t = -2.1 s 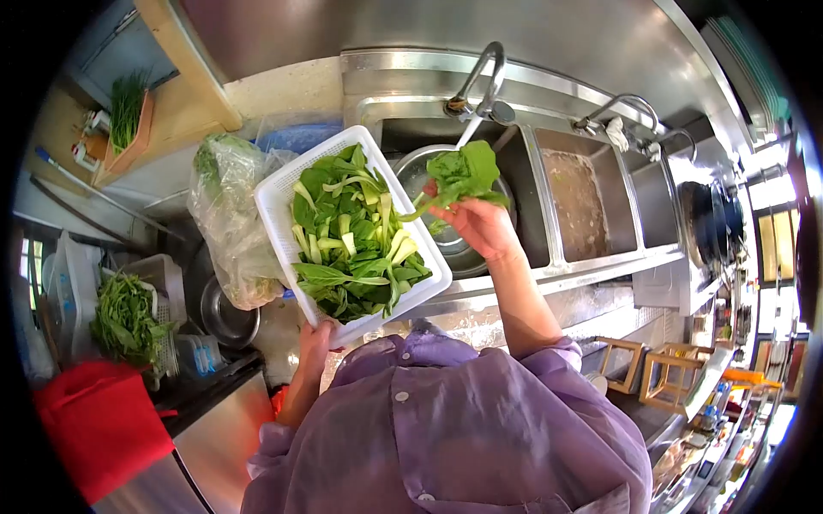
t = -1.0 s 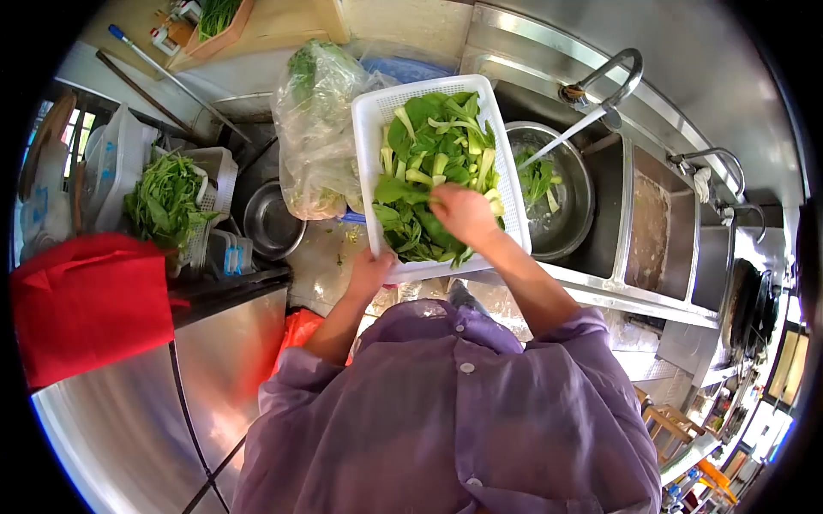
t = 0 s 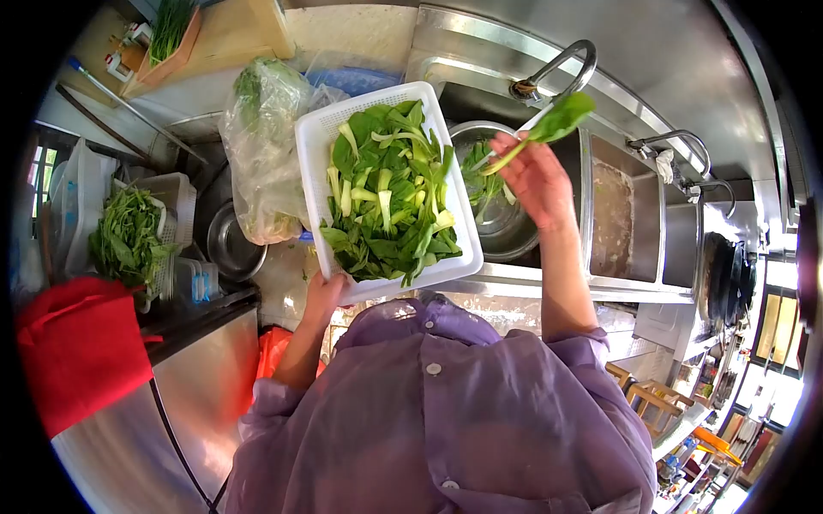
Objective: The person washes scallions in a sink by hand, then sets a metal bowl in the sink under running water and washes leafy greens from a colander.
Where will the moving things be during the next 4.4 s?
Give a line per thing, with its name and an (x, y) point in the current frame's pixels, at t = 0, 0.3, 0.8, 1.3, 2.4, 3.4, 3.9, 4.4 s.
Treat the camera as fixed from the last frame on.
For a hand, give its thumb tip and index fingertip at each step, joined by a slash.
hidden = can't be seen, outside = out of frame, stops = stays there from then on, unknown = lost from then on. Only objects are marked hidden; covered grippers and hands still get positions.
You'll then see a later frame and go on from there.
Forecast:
long-stemmed bok choy: (547, 128) (481, 160) hidden hidden hidden hidden hidden hidden
leafy bok choy stalk: hidden hidden hidden hidden (516, 162) (492, 181) stops
small leaf scrap: hidden hidden hidden hidden hidden (525, 162) (522, 190) (551, 251)
right hand: (538, 143)/(521, 135) (491, 178)/(491, 177) (442, 176)/(442, 173) (447, 214)/(429, 206) (545, 162)/(519, 146) (533, 169)/(532, 156) (530, 163)/(524, 164) (567, 239)/(562, 229)

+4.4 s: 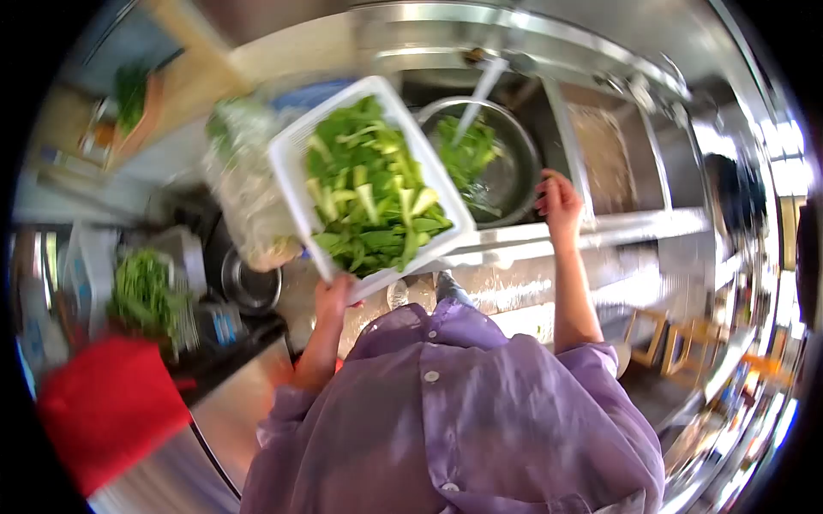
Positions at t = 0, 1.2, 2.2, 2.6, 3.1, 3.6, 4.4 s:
large bok choy stalk: hidden hidden hidden (393, 220) (398, 168) (466, 132) (474, 94)
left hand: (343, 274)/(348, 279) (326, 254)/(336, 260) (336, 278)/(335, 277) stops
right hand: (551, 183)/(544, 174) (556, 506)/(556, 513) (398, 205)/(398, 199) (405, 226)/(397, 215) (417, 171)/(408, 177) (485, 136)/(472, 144) (482, 133)/(462, 116)

